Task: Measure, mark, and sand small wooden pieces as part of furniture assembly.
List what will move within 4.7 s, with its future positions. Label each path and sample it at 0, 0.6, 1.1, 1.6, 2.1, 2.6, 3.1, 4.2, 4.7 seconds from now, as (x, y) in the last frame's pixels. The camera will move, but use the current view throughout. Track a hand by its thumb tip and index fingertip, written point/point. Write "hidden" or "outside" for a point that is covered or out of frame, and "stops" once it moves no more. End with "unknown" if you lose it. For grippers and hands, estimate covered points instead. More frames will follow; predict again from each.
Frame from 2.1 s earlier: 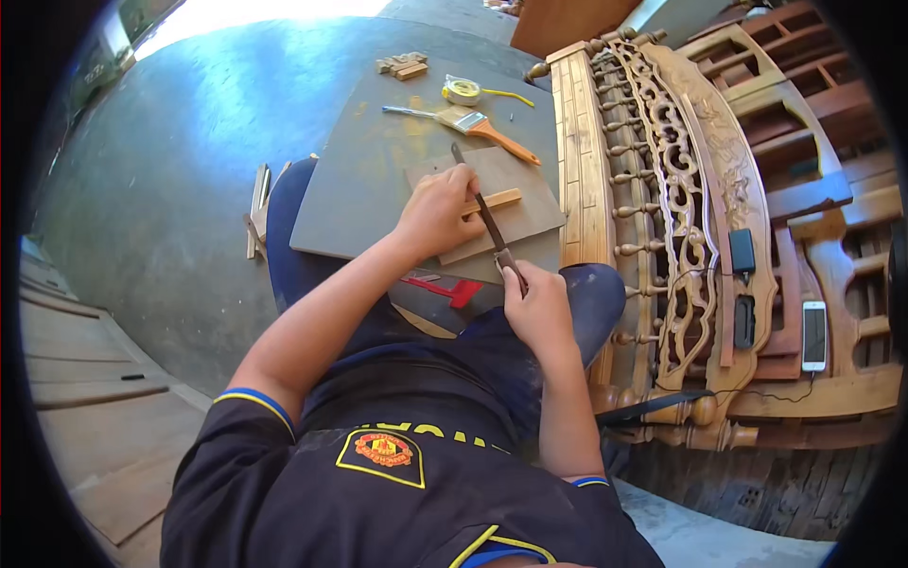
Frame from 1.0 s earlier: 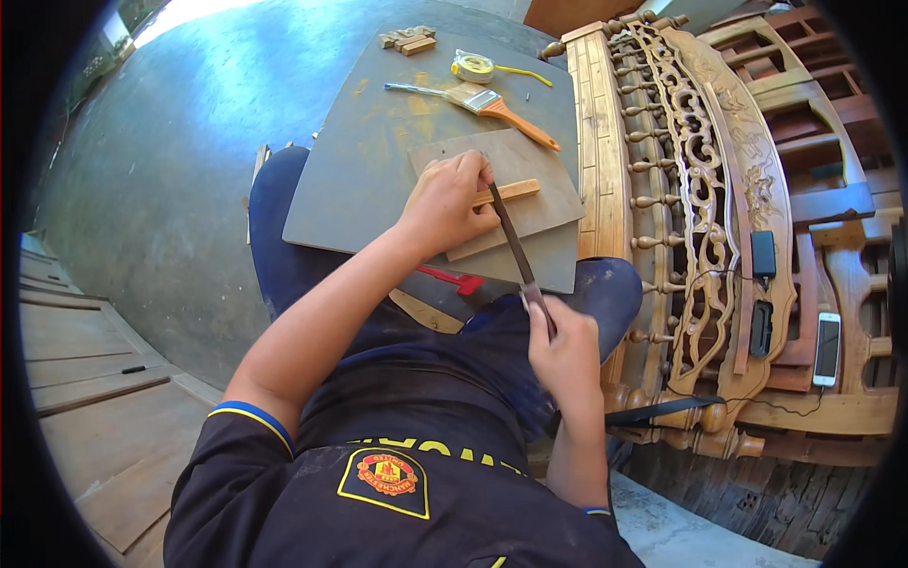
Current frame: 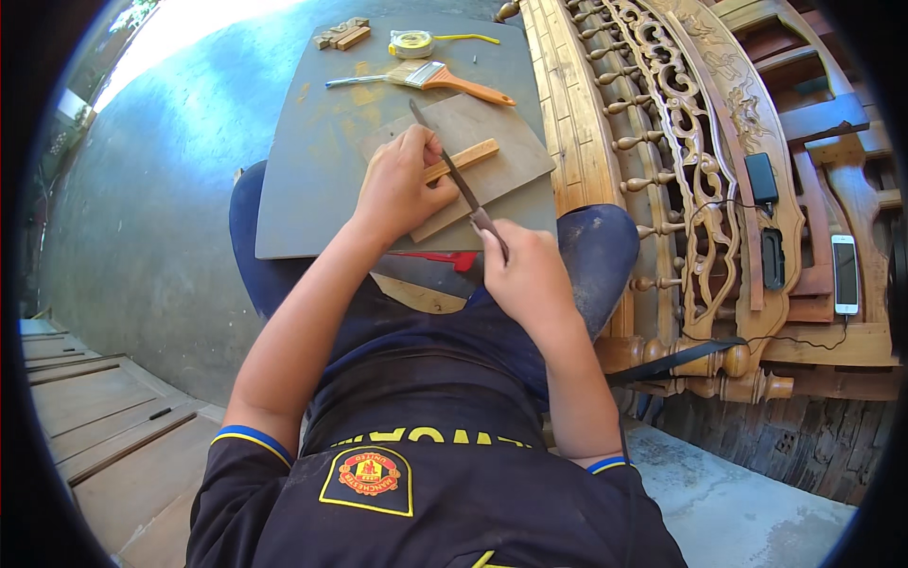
small wooden stick: (455, 162) (457, 163) (456, 133) (421, 134) (406, 167) (405, 166) (426, 176) (420, 169) (423, 169)
hand saw blade with brown handle: (465, 192) (492, 236) (475, 166) (456, 176) (436, 206) (432, 208) (439, 203) (466, 232) (473, 236)
left hand: (439, 178)/(426, 152) (443, 177)/(429, 151) (441, 156)/(438, 131) (418, 149)/(411, 121) (398, 182)/(391, 160) (399, 181)/(390, 166) (413, 190)/(399, 176) (413, 183)/(399, 174) (415, 181)/(398, 175)
right hand: (489, 235)/(490, 244) (513, 276)/(513, 281) (495, 211)/(496, 220) (477, 226)/(486, 234) (454, 255)/(464, 261) (449, 252)/(457, 261) (453, 248)/(465, 261) (496, 283)/(495, 289) (502, 287)/(501, 290)

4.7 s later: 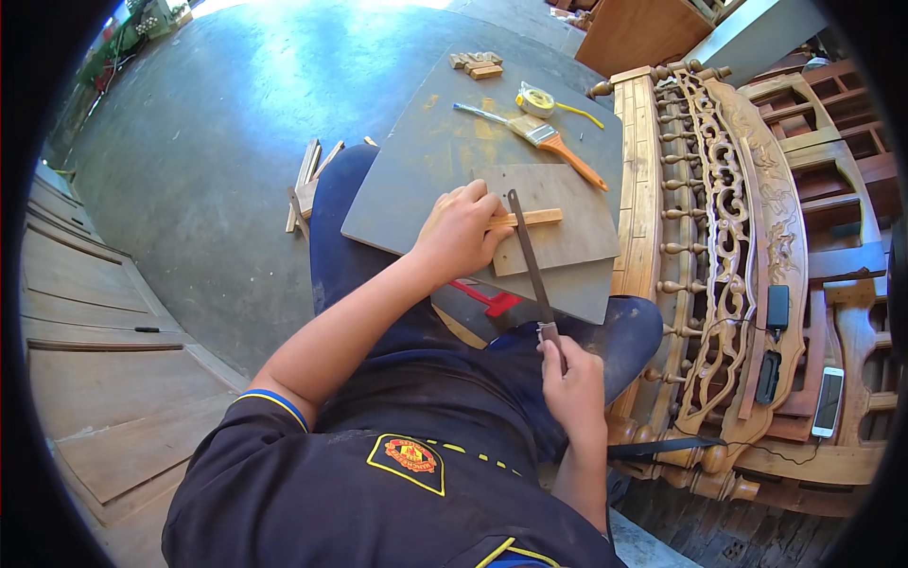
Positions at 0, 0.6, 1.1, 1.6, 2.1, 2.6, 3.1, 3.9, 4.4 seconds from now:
hand saw blade with brown handle: (539, 291) (533, 282) (533, 279) (531, 278) (532, 262) (537, 281) (534, 280) (529, 249) (538, 278)
left hand: (505, 226)/(493, 215) (500, 229)/(491, 216) (502, 228)/(491, 216) (501, 228)/(492, 215) (513, 241)/(503, 229) (510, 235)/(500, 224) (509, 233)/(496, 222) (510, 238)/(509, 211) (510, 232)/(513, 194)
right hand: (551, 342)/(546, 345) (546, 339)/(543, 343) (549, 336)/(543, 334) (542, 329)/(539, 333) (537, 311)/(538, 321) (545, 334)/(542, 338) (543, 330)/(542, 338) (534, 292)/(536, 305) (547, 333)/(547, 343)

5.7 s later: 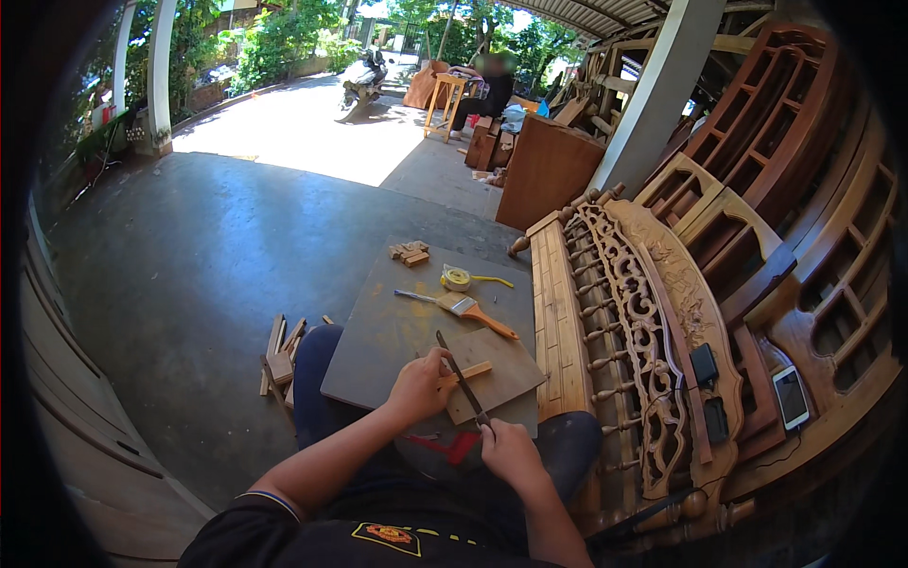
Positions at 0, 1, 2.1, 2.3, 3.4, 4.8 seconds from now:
hand saw blade with brown handle: (470, 395) (480, 412) (472, 399) (479, 407) (481, 409) (479, 415)
right hand: (483, 426)/(488, 432) (494, 447)/(498, 458) (486, 430)/(490, 441) (493, 442)/(495, 453) (491, 435)/(497, 446) (489, 443)/(493, 454)

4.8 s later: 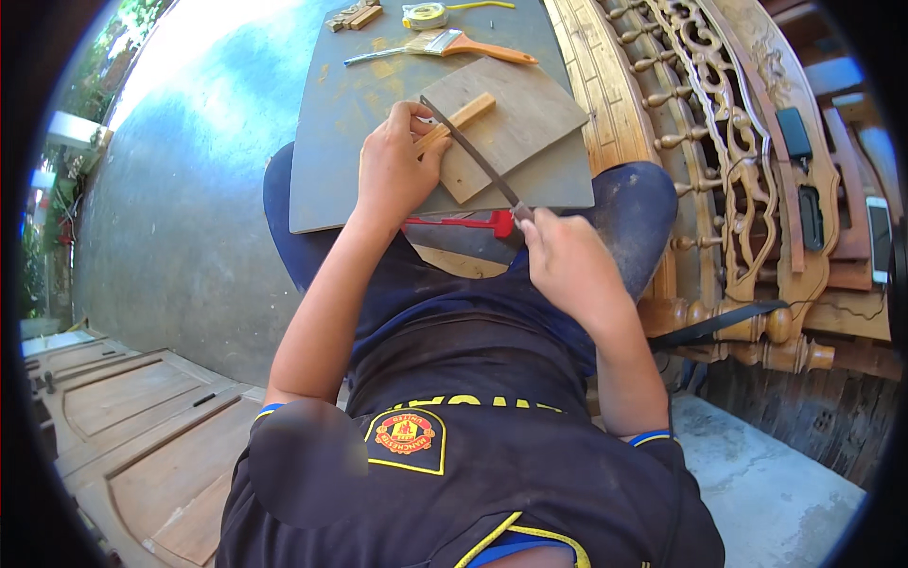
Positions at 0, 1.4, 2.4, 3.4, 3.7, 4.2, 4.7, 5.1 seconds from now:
small wooden stick: (451, 125) (422, 104) (413, 145) (408, 127) (423, 126) (479, 208) stops
hand saw blade with brown handle: (501, 185) (511, 226) (496, 240) (505, 208) (505, 195) (599, 103) (616, 120) (639, 135)
left hand: (444, 138)/(425, 116) (397, 119)/(388, 86) (407, 162)/(401, 141) (397, 152)/(392, 118) (405, 153)/(402, 119) (454, 234)/(466, 187) (468, 235)/(471, 191) (473, 234)/(477, 185)
right hand: (524, 224)/(534, 238) (543, 279)/(552, 287) (527, 289)/(533, 295) (528, 263)/(510, 290) (527, 261)/(512, 277) (516, 207)/(564, 161) (499, 227)/(532, 192) (501, 235)/(537, 198)

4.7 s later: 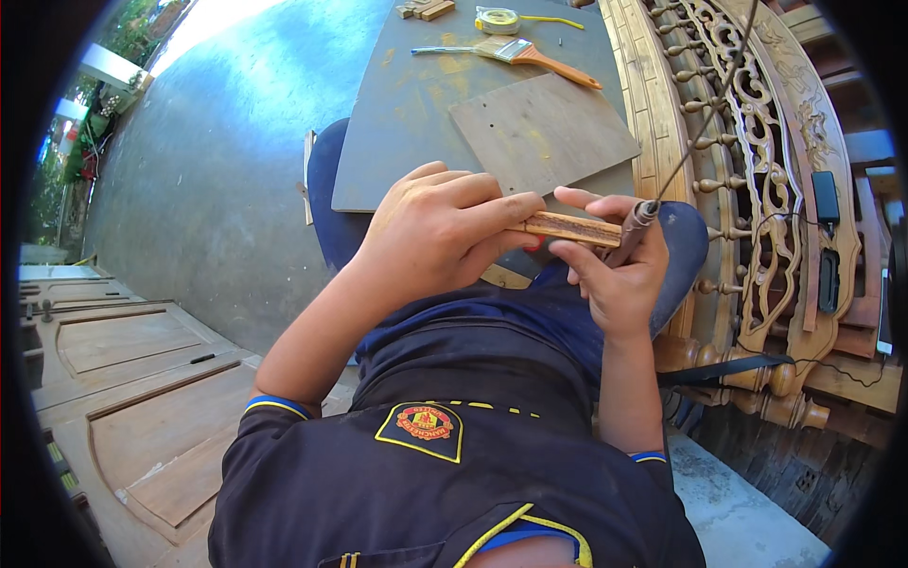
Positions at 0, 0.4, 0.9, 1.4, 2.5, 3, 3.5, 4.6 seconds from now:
small wooden stick: (542, 224) (541, 224) (536, 228) (501, 162) (497, 197) (499, 229) (508, 222) hidden
hand saw blade with brown handle: (678, 163) (697, 181) (683, 187) (579, 109) (544, 140) stops
left hand: (521, 244)/(533, 202) (525, 243)/(540, 197) (525, 243)/(533, 206) (485, 179)/(494, 154) (480, 206)/(474, 188) (472, 238)/(470, 228) (492, 233)/(482, 225) (502, 284)/(484, 283)
right hand: (553, 241)/(589, 214) (553, 249)/(594, 221) (545, 245)/(584, 221) (550, 188)/(577, 179) (501, 209)/(519, 201) (507, 242)/(516, 231) (520, 234)/(524, 225) (504, 272)/(519, 278)

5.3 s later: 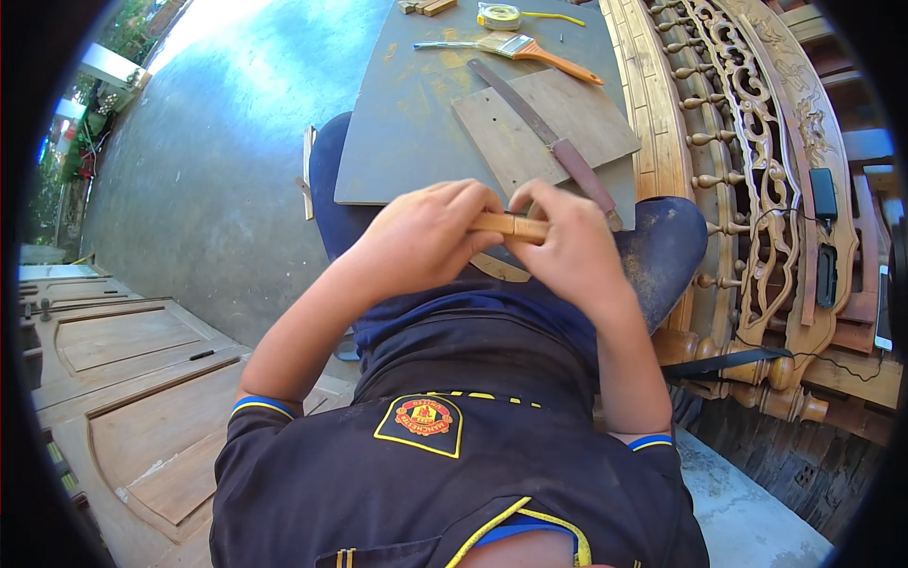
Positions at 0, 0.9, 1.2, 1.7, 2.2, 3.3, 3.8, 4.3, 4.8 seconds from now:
small wooden stick: (509, 224) (515, 145) (519, 149) (526, 153) (529, 154) (532, 150) (532, 147) (515, 138) (514, 137)
hand saw blade with brown handle: (548, 136) (552, 176) (541, 177) (527, 172) (531, 178) (541, 180) (545, 189) (548, 217) (546, 209)
left hand: (491, 236)/(490, 211) (498, 154)/(496, 141) (506, 157)/(500, 142) (512, 171)/(504, 159) (517, 172)/(507, 159) (519, 167)/(509, 156) (519, 165)/(507, 154) (502, 156)/(490, 146) (499, 150)/(487, 142)
right hand: (509, 233)/(525, 215) (578, 229)/(575, 216) (551, 233)/(561, 210) (542, 221)/(548, 203) (557, 233)/(560, 210) (567, 229)/(565, 223) (571, 241)/(570, 234) (571, 274)/(576, 272) (568, 257)/(568, 253)

